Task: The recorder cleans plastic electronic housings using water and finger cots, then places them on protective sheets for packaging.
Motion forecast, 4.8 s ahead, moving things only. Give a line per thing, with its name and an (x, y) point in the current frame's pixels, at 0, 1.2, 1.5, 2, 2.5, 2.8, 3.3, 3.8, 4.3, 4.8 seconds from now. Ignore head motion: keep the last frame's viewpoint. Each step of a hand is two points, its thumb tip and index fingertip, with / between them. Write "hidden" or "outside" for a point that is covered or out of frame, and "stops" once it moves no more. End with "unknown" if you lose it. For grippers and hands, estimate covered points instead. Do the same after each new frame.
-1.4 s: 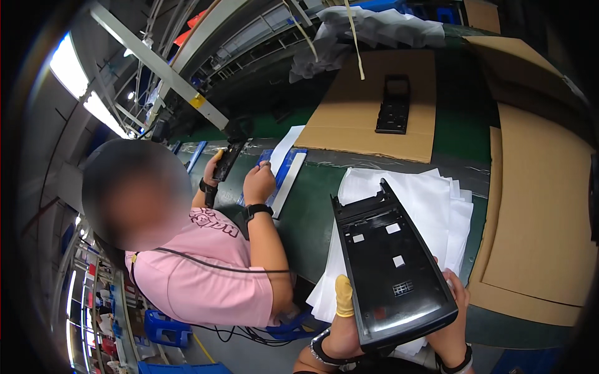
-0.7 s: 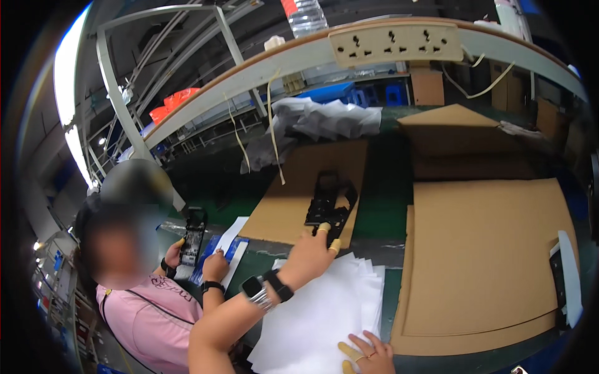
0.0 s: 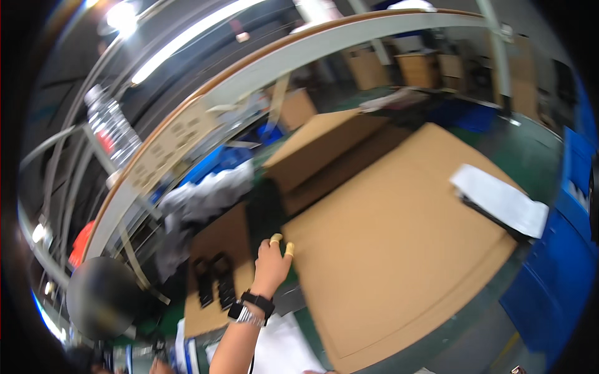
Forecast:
black plastic housing: (491, 218) (246, 354) outside (274, 373) (270, 369) outside outside outside outside outside
white protective sheet: (501, 198) (231, 361) outside outside stops
left hand: (294, 252)/(279, 237) outside outside outside outside outside outside outside outside outside

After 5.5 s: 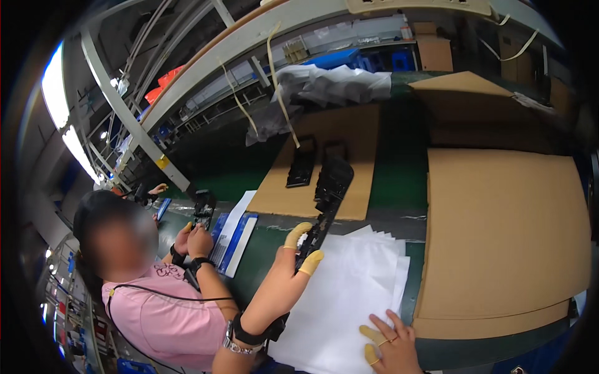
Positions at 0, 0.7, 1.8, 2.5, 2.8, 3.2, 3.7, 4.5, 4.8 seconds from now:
black plastic housing: (326, 208) (354, 152) (345, 170) stops
stack of white protective sheets: (348, 299) (348, 299) (348, 299) (348, 299) (348, 299) (343, 306) (340, 290) (344, 264) (344, 263)
large cardboard sheet: (501, 232) (501, 232) (501, 232) (501, 232) (501, 232) (501, 232) (501, 232) (510, 227) (516, 214)
left hand: (323, 256)/(309, 230) (375, 164)/(363, 152) (251, 238)/(252, 236) (309, 301)/(274, 268) (297, 299)/(269, 274) (300, 310)/(300, 295) (293, 318)/(296, 306) (196, 222)/(198, 223) (194, 222)/(194, 223)
right hand: (372, 348)/(367, 329) (366, 346)/(366, 327) (367, 346)/(368, 327) (370, 345)/(367, 330) (368, 348)/(365, 334) (377, 352)/(365, 340) (453, 341)/(457, 311) (518, 309)/(509, 279) (531, 282)/(524, 258)

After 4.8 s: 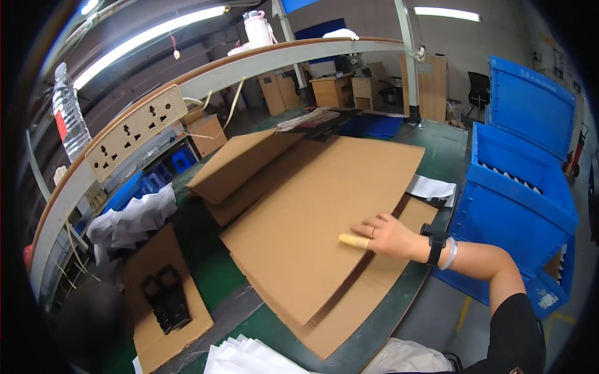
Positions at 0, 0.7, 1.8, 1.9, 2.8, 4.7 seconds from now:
stack of white protective sheets: (248, 361) (249, 368) outside outside outside (233, 370)
large cardboard sheet: (323, 215) (283, 150) (238, 172) (238, 170) (235, 164) (233, 169)
stack of cardboard sheets: (245, 168) (245, 168) (245, 168) (245, 168) (208, 201) (213, 195)
right hand: (372, 240)/(344, 239) (340, 122)/(323, 110) (232, 179)/(236, 177) (233, 178)/(236, 177) (235, 162)/(236, 161) (236, 181)/(237, 177)

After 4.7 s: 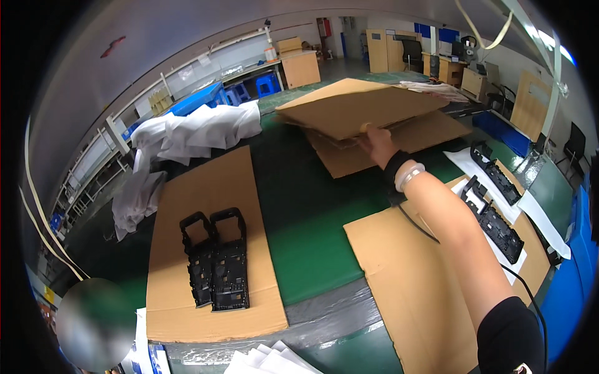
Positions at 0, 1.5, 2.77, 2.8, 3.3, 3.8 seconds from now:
stack of white protective sheets: (267, 363) hidden (247, 344) (247, 345) (240, 348) (237, 352)
large cardboard sheet: (360, 107) (335, 113) (347, 109) (351, 107) (364, 110) (365, 112)
stack of cardboard sheets: (365, 134) (380, 142) (393, 133) (396, 132) (392, 137) (387, 141)
left hand: outside outside/(119, 373) outside outside outside outside
right hand: (363, 123)/(363, 119) (344, 119)/(348, 121) (355, 136)/(354, 134) (353, 137)/(352, 133) (360, 125)/(364, 128) (359, 127)/(369, 128)

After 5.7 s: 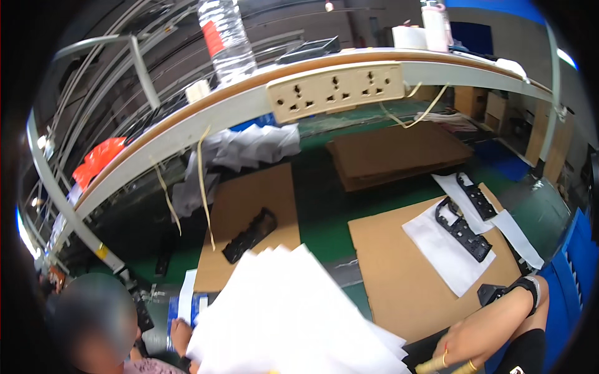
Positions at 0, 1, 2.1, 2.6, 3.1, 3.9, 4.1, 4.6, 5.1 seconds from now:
black plastic housing: (462, 230) (462, 230) (459, 234) (447, 221) (330, 330) (328, 324) (327, 327) (342, 331) (281, 340)
stack of white protective sheets: (285, 323) (327, 302) (329, 310) stops
white protective sheet: (447, 246) (447, 246) (454, 247) (443, 241) (301, 321) (305, 328) stops
left hand: (275, 364)/(242, 353) (302, 320)/(293, 289) (454, 254)/(457, 253) (440, 242)/(448, 235) (295, 352)/(309, 347) (340, 357)/(321, 318) (337, 357)/(312, 322) (334, 368)/(318, 320) (250, 362)/(286, 321)
right hand: outside/(429, 373) (362, 357)/(347, 344) (361, 360)/(345, 349) (362, 362)/(343, 347) (368, 356)/(354, 343) (362, 367)/(347, 350) (374, 349)/(365, 331) (382, 340)/(369, 332) (363, 349)/(365, 337)

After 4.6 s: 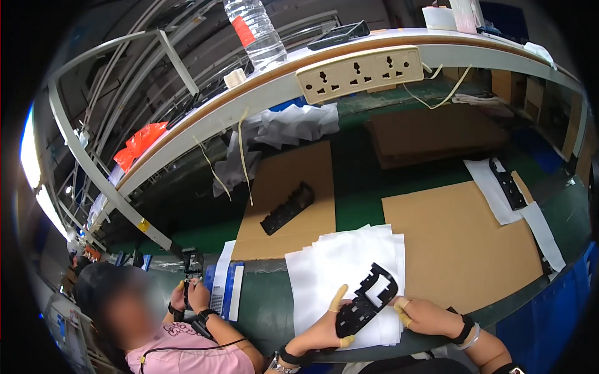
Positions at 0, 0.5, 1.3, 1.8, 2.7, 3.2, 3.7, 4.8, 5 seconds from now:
black plastic housing: (366, 301) (305, 300) (290, 288) (310, 284) (319, 271) (322, 266) (324, 265) (294, 215) (276, 214)
left hand: (352, 338)/(346, 288) (273, 318)/(314, 285) (267, 306)/(313, 287) (273, 297)/(330, 279) (276, 269)/(322, 243) (290, 260)/(325, 239) (289, 267)/(336, 253) (299, 242)/(292, 230) (289, 231)/(277, 223)
right hand: (403, 316)/(393, 306) (384, 323)/(388, 311) (402, 298)/(395, 290) (401, 319)/(413, 286) (396, 348)/(391, 330) (391, 348)/(389, 329) (389, 344)/(387, 326) (390, 342)/(384, 324) (387, 342)/(380, 325)

